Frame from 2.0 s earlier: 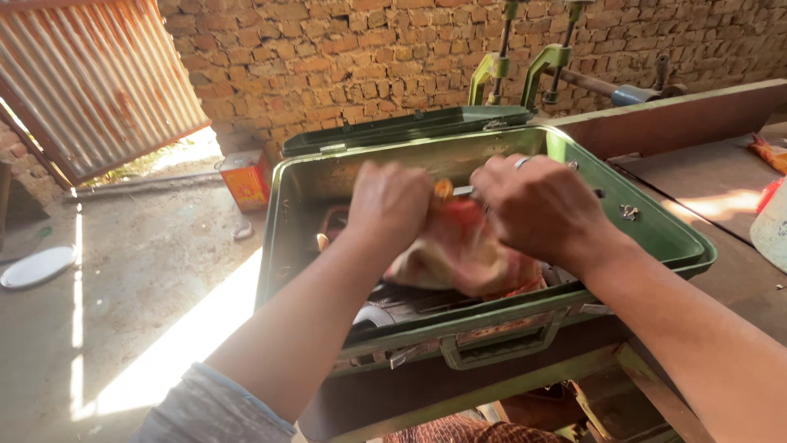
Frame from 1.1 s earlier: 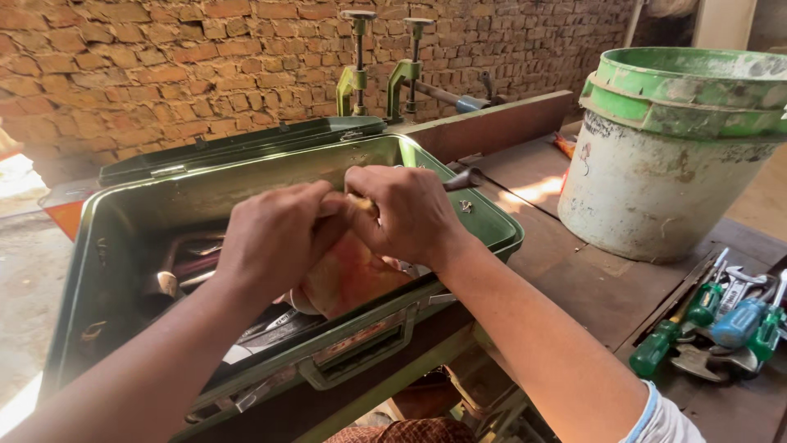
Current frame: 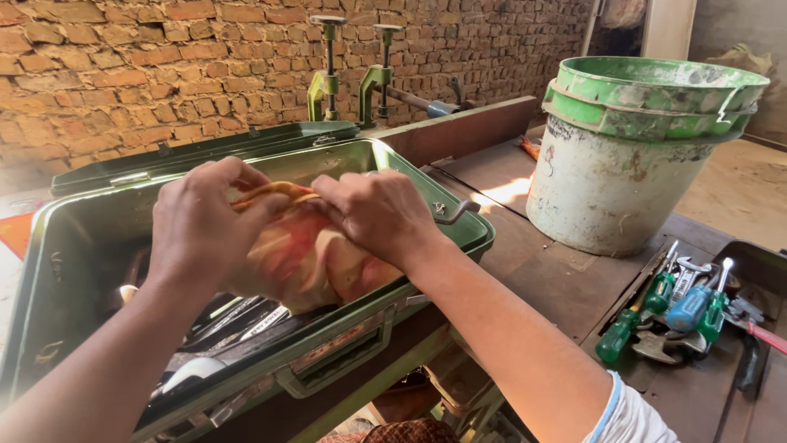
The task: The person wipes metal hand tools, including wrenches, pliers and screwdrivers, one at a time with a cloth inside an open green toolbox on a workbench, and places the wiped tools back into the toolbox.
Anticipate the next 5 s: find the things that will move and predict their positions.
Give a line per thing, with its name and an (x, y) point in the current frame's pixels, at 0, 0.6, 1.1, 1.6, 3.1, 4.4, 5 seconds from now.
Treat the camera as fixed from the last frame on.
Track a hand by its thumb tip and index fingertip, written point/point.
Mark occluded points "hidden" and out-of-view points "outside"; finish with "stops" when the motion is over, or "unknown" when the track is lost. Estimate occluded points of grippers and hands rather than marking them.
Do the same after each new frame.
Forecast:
red, yellow and cream cloth: (307, 252) (321, 263) (322, 268) (382, 198) (360, 224) (372, 219) (373, 227)
offset double ring wrench: (350, 203) (364, 197) (331, 210) (270, 188) (272, 190) (315, 197) (311, 208)
left hand: (276, 192)/(260, 179) (280, 223)/(281, 205) (282, 212)/(275, 194) (228, 194)/(210, 189) (244, 195)/(240, 172) (309, 212)/(288, 212) (307, 217)/(293, 216)
right hand: (316, 204)/(331, 196) (326, 205)/(314, 184) (320, 212)/(303, 197) (453, 165)/(446, 143) (378, 150)/(358, 170) (398, 134)/(374, 152) (396, 150)/(389, 168)

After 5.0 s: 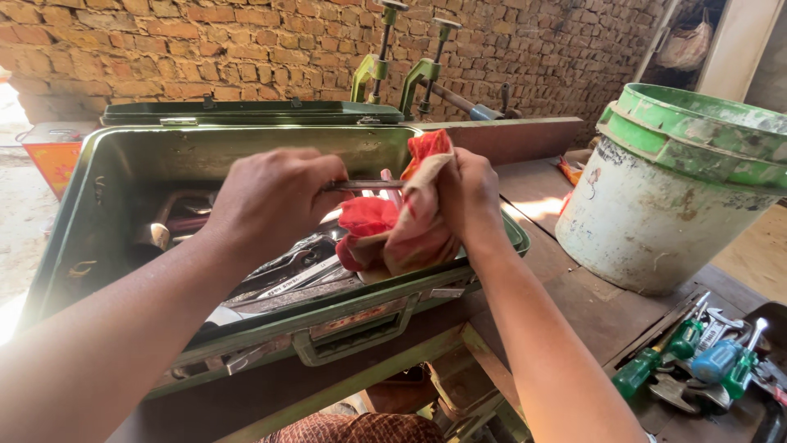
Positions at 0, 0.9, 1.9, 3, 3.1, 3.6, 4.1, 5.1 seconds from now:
red, yellow and cream cloth: (406, 215) (374, 205) (426, 192) (414, 205) (399, 209) (398, 213) (397, 212) (353, 229)
offset double ring wrench: (350, 185) (323, 159) (335, 167) (310, 132) (326, 143) (360, 172) (341, 163) (323, 165)
left hand: (347, 192)/(332, 189) (335, 174)/(320, 171) (348, 187)/(299, 183) (312, 144)/(287, 142) (326, 151)/(307, 147) (358, 187)/(342, 170) (334, 177)/(303, 177) (320, 177)/(294, 174)
right hand: (445, 142)/(433, 159) (403, 149)/(409, 161) (514, 125)/(489, 129) (466, 162)/(455, 146) (438, 167)/(424, 149) (435, 153)/(430, 149) (447, 148)/(436, 144) (403, 184)/(414, 188)

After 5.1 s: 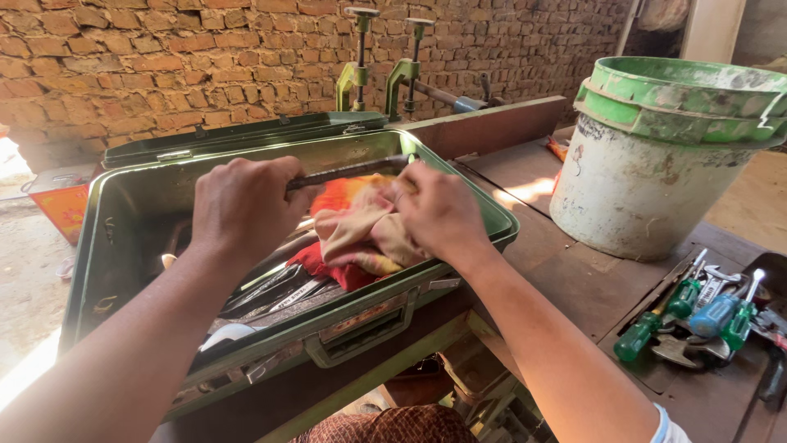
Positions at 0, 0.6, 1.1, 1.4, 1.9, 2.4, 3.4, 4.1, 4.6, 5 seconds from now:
red, yellow and cream cloth: (357, 234) (377, 235) (427, 236) (425, 233) (392, 239) (370, 243) (335, 256) (306, 259) (338, 258) (291, 234)
offset double ring wrench: (322, 177) (368, 174) (464, 111) (507, 200) (501, 206) (507, 215) stops
left hand: (321, 189)/(297, 189) (359, 185)/(338, 163) (421, 202)/(405, 190) (412, 226)/(400, 226) (428, 188)/(425, 179) (391, 185)/(375, 191) (365, 247)/(349, 231) (383, 219)/(380, 217) (408, 178)/(413, 170) (412, 181)/(409, 177)
right hand: (398, 187)/(410, 189) (399, 175)/(392, 192) (465, 132)/(455, 134) (460, 190)/(501, 210) (470, 198)/(500, 210) (467, 209)/(498, 217) (467, 208)/(498, 219) (466, 211)/(499, 221) (469, 209)/(499, 217) (472, 206)/(499, 214)

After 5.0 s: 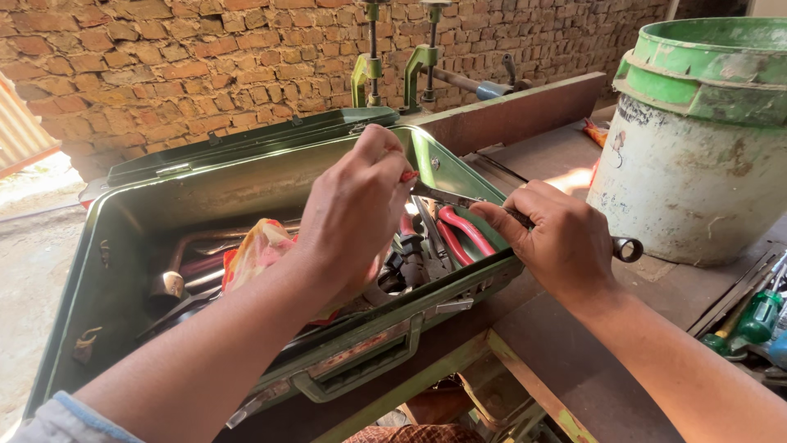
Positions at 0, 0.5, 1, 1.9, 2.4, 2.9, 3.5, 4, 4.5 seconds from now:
red, yellow and cream cloth: (271, 255) (272, 255) (275, 253) (279, 257) (332, 273) (320, 263) (374, 233) (340, 251) (335, 257)
offset double ring wrench: (516, 217) (514, 217) (512, 213) (499, 228) (496, 224) (497, 231) (483, 181) (498, 184) (463, 192)
left hand: (406, 186)/(402, 181) (412, 180)/(402, 178) (397, 199)/(402, 167) (398, 194)/(389, 170) (389, 204)/(419, 186) (355, 163)/(363, 151) (392, 160)/(367, 122) (362, 251)/(340, 251) (369, 174)/(357, 130)
right hand: (477, 212)/(511, 218) (475, 210)/(512, 221) (480, 204)/(519, 219) (457, 226)/(506, 236) (455, 228)/(498, 226) (454, 236)/(502, 235) (437, 169)/(476, 179) (453, 166)/(486, 183) (419, 187)/(453, 195)

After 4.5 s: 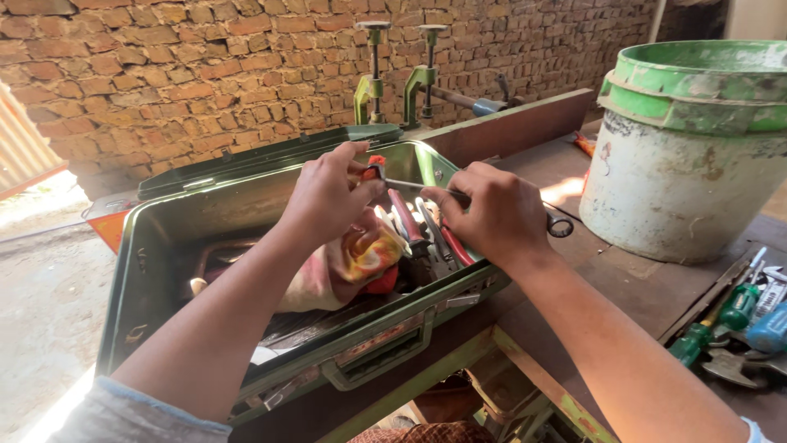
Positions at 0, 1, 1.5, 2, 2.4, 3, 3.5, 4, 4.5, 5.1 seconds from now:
red, yellow and cream cloth: (350, 258) (357, 268) (352, 270) (371, 271) (379, 267) (374, 265) (297, 284) (299, 283) (370, 265) (355, 280)
offset double ring wrench: (465, 197) (460, 190) (453, 198) (454, 213) (465, 209) (454, 200) (452, 212) (461, 205) (456, 191) (451, 196)
left hand: (380, 183)/(368, 144) (379, 131)/(369, 196) (383, 145)/(357, 193) (370, 208)/(379, 170) (369, 203)/(367, 181) (383, 182)/(363, 182) (367, 214)/(369, 207) (370, 195)/(363, 192) (386, 173)/(360, 162) (392, 169)/(359, 191)
right hand: (426, 193)/(456, 200) (426, 193)/(455, 180) (420, 202)/(445, 188) (416, 212)/(439, 210) (423, 207)/(449, 208) (427, 201)/(447, 197) (424, 214)/(438, 206) (427, 204)/(440, 201) (433, 190)/(442, 188) (432, 197)/(440, 191)

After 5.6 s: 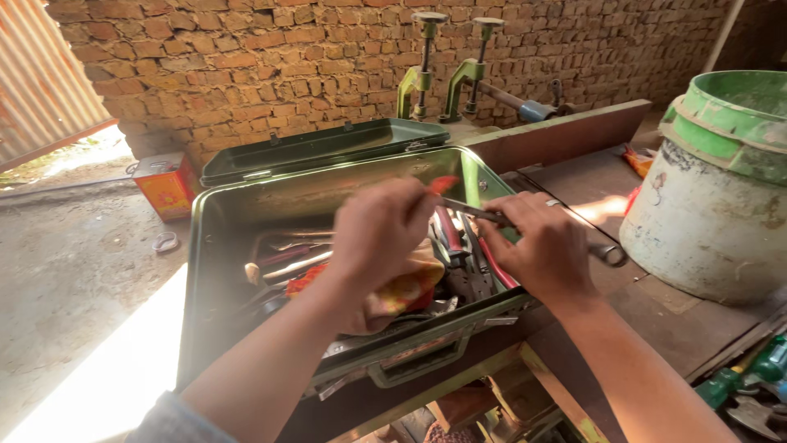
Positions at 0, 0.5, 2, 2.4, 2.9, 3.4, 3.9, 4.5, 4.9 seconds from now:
red, yellow and cream cloth: (396, 285) (333, 289) (380, 280) (389, 280) (398, 275) (392, 277) (396, 276) (383, 282) (367, 279)
offset double ring wrench: (514, 225) (493, 226) (464, 255) (465, 250) (464, 249) (466, 244) (463, 241) (459, 246) (399, 231)
left hand: (430, 201)/(420, 210) (437, 192)/(424, 195) (358, 243)/(370, 225) (356, 244)/(355, 237) (371, 243)/(370, 223) (365, 214)/(343, 199) (374, 218)/(370, 205) (359, 216)/(372, 205) (304, 215)/(308, 190)
right hand: (478, 223)/(489, 209) (441, 220)/(454, 210) (419, 264)/(431, 253) (417, 257)/(433, 245) (423, 250)/(432, 238) (426, 245)/(431, 234) (429, 240)/(433, 229) (422, 254)/(427, 239) (406, 234)/(373, 221)

